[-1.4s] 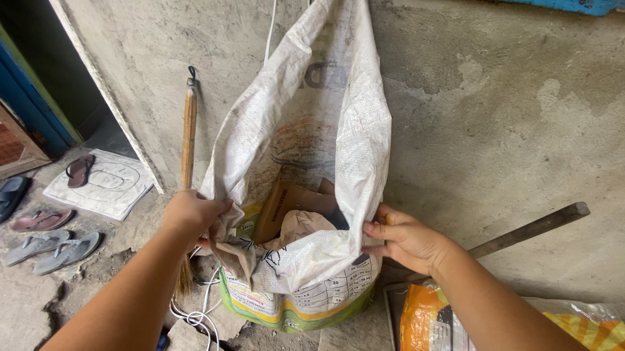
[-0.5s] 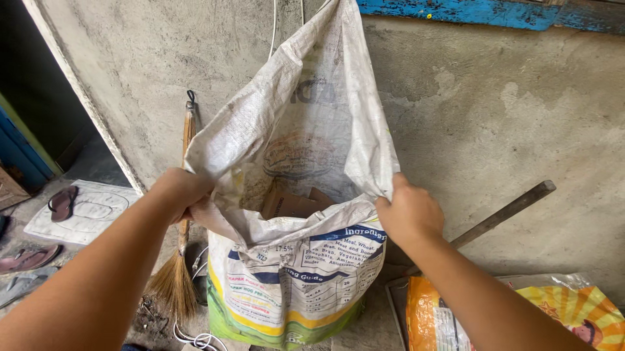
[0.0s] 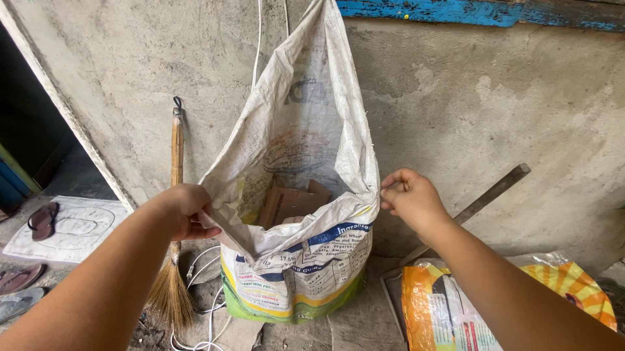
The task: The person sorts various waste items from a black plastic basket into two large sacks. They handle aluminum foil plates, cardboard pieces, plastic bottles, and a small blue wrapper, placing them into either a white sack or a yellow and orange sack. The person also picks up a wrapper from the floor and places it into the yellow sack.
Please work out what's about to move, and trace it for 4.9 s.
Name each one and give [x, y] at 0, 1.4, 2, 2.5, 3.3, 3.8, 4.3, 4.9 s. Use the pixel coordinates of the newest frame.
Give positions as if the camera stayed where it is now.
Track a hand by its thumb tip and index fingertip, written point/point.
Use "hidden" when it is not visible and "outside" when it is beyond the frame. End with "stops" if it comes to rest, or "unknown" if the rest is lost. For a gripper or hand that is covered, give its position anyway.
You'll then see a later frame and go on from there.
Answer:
large white woven sack: [296, 190] [292, 198] [291, 198] [291, 197] [287, 199] [249, 199] stops
left hand: [211, 207]/[216, 210] [254, 236]/[269, 221] [294, 249]/[284, 211] [295, 248]/[298, 247] [337, 217]/[321, 175] [389, 234]/[403, 195] [538, 257]/[548, 224] [569, 247]/[580, 236]
right hand: [385, 192]/[383, 183] [376, 228]/[360, 209] [356, 222]/[349, 211] [344, 225]/[313, 202] [374, 235]/[362, 206] [473, 253]/[465, 222] outside/[619, 247] outside

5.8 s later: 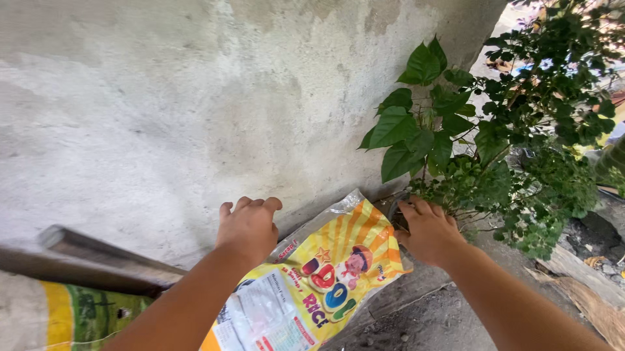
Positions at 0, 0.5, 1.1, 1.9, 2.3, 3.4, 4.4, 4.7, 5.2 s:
yellow and orange rice sack: [308, 288] [308, 288] [308, 288] [309, 275] [309, 277] [286, 303] outside outside outside
left hand: [266, 228]/[277, 208] [294, 222]/[297, 204] [300, 233]/[298, 219] [298, 247]/[295, 236] [307, 241]/[302, 230] [206, 237]/[203, 240] outside outside outside
right hand: [397, 233]/[402, 200] [381, 234]/[385, 211] [371, 232]/[381, 212] [369, 234]/[387, 218] [352, 227]/[355, 222] [251, 267]/[256, 261] [204, 323]/[188, 299] [241, 313]/[229, 291] [235, 312]/[228, 296]

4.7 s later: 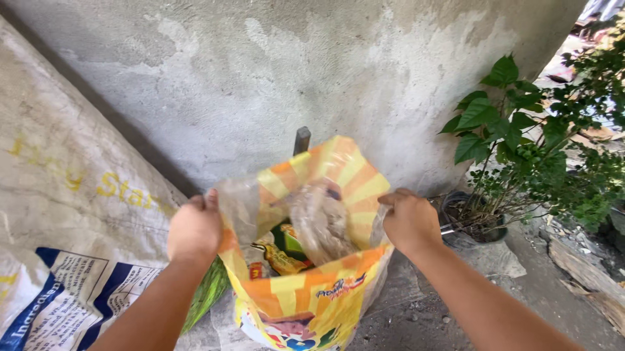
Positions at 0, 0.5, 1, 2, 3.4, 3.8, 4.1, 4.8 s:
yellow and orange rice sack: [303, 258] [298, 265] [284, 277] [281, 269] [320, 243] [316, 236] [314, 234] [282, 209]
long-handled metal dustpan: [302, 144] [302, 144] [302, 144] [284, 161] [401, 179] [389, 177] [371, 216] [371, 216]
left hand: [214, 192]/[208, 207] [205, 205]/[201, 217] [184, 245]/[188, 237] [165, 241]/[165, 224] [259, 184]/[258, 166] [253, 176]/[252, 158] [248, 166]/[247, 150] [204, 206]/[192, 170]
right hand: [392, 211]/[380, 199] [385, 212]/[374, 205] [341, 239]/[329, 229] [287, 174]/[281, 149] [424, 134]/[434, 132] [402, 153]/[426, 141] [382, 200]/[384, 178] [336, 159]/[327, 135]

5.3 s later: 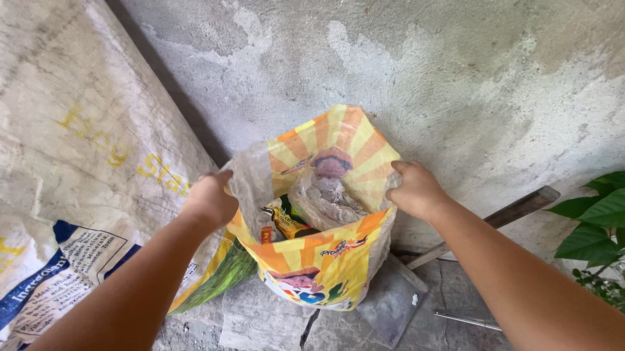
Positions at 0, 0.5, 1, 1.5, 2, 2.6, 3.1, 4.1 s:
left hand: [224, 199]/[231, 171] [255, 192]/[241, 167] [259, 203]/[231, 164] [259, 250]/[239, 189] outside/[262, 271] outside outside outside
right hand: [390, 193]/[394, 162] [367, 197]/[377, 165] [368, 216]/[409, 159] [375, 305]/[433, 235] outside outside outside outside

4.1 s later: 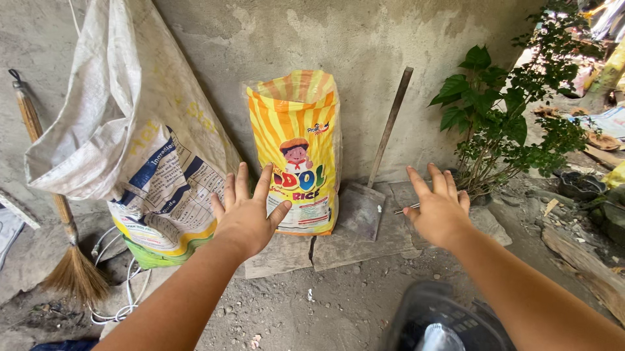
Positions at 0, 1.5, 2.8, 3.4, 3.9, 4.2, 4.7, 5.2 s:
black plastic basket: [444, 322] [444, 322] [435, 325] [448, 321] [455, 291] [469, 278] [519, 277] [528, 307]
left hand: [289, 204]/[267, 165] [403, 260]/[387, 237] [394, 311]/[378, 287] [399, 309]/[384, 282] [406, 294]/[392, 267] [402, 274]/[388, 257] [406, 238]/[400, 232] [368, 254]/[369, 234]
right hand: [404, 210]/[409, 168] [467, 267]/[469, 238] [448, 300]/[447, 277] [440, 283]/[447, 277] [446, 271]/[449, 260] [450, 242]/[452, 225] [468, 199]/[474, 178] [540, 222]/outside

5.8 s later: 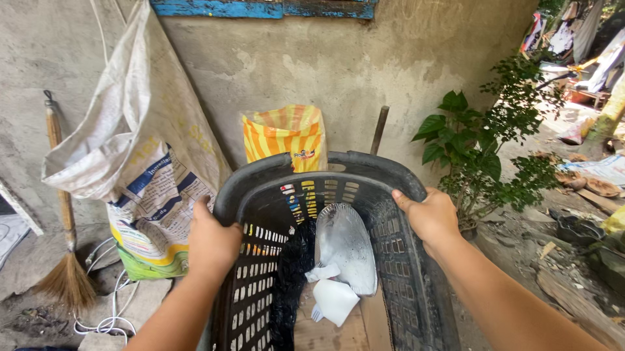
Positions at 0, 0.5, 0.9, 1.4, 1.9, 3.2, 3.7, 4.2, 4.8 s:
black plastic basket: [327, 258] [304, 218] [297, 214] [303, 230] [312, 236] [316, 240] [312, 232] [303, 227] [300, 229]
black plastic bag: [291, 278] [291, 278] [291, 278] [283, 273] [284, 265] [295, 245] stops
aluminum foil plate: [346, 248] [346, 248] [346, 248] [346, 248] [346, 248] [346, 248] [364, 245] [362, 242] [360, 254]
left hand: [237, 223]/[205, 196] [280, 243]/[279, 209] [278, 238]/[268, 205] [285, 257]/[279, 244] [271, 225]/[273, 226] [322, 262]/[342, 231] [342, 265]/[374, 238] [345, 248]/[372, 212] [346, 249]/[364, 213]
right hand: [396, 195]/[404, 200] [383, 140]/[389, 145] [373, 152]/[373, 154] [379, 165]/[379, 166] [380, 166]/[381, 166] [380, 171]/[380, 171] [382, 172]/[382, 170] [380, 172]/[377, 168] [384, 191]/[378, 179]

